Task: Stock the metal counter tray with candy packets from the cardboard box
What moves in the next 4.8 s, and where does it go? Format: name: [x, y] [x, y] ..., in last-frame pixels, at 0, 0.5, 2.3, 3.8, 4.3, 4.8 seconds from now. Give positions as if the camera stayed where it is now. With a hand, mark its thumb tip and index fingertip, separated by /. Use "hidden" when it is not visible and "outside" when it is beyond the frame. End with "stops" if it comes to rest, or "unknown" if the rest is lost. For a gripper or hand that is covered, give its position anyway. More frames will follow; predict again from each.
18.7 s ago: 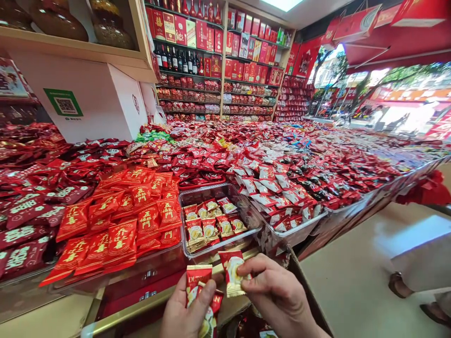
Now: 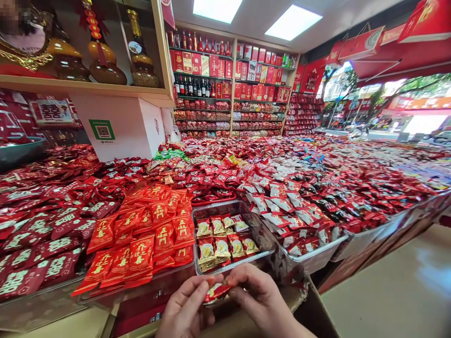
red and gold candy packet: [216, 292] [223, 295] [248, 334] hidden hidden hidden
left hand: [209, 282]/[213, 279] [226, 296]/[221, 280] outside/[247, 298] outside/[251, 324] outside/[252, 328] outside/[251, 320]
right hand: [231, 290]/[230, 288] [229, 285]/[227, 283] [257, 323]/[252, 329] [220, 262]/[217, 261] outside outside

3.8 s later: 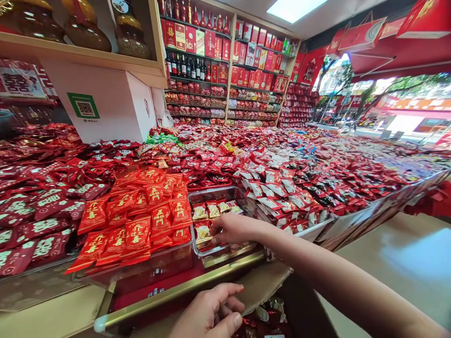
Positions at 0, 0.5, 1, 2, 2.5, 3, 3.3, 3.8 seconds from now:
red and gold candy packet: hidden hidden hidden [219, 258] [234, 277] [239, 290] [245, 229] [228, 225]
left hand: [238, 318]/[244, 293] [239, 315]/[245, 296] [244, 314]/[245, 290] [222, 264]/[224, 268] [234, 278]/[229, 266] [234, 297]/[229, 263] [220, 269]/[213, 253] [214, 269]/[212, 256]
right hand: [216, 242]/[213, 241] outside outside [265, 326]/[261, 327] [249, 294]/[242, 296] [247, 308]/[239, 273] [251, 237]/[246, 229] [232, 241]/[228, 237]

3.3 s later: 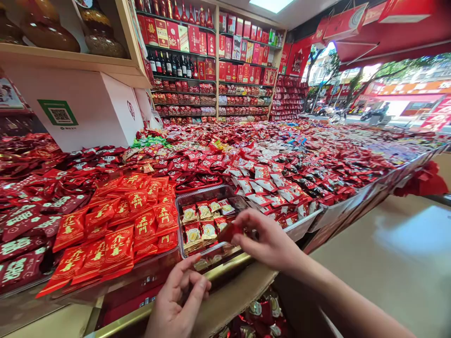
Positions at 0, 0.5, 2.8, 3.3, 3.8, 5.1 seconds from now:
red and gold candy packet: [230, 232] [217, 228] hidden hidden hidden hidden
left hand: [206, 276]/[200, 259] [199, 277]/[198, 263] [229, 244]/[223, 246] [229, 242]/[222, 250] [224, 240]/[226, 236] [222, 267]/[225, 249]
right hand: [236, 240]/[231, 232] [222, 244]/[218, 240] [226, 231]/[226, 231] outside outside [249, 276]/[245, 268]

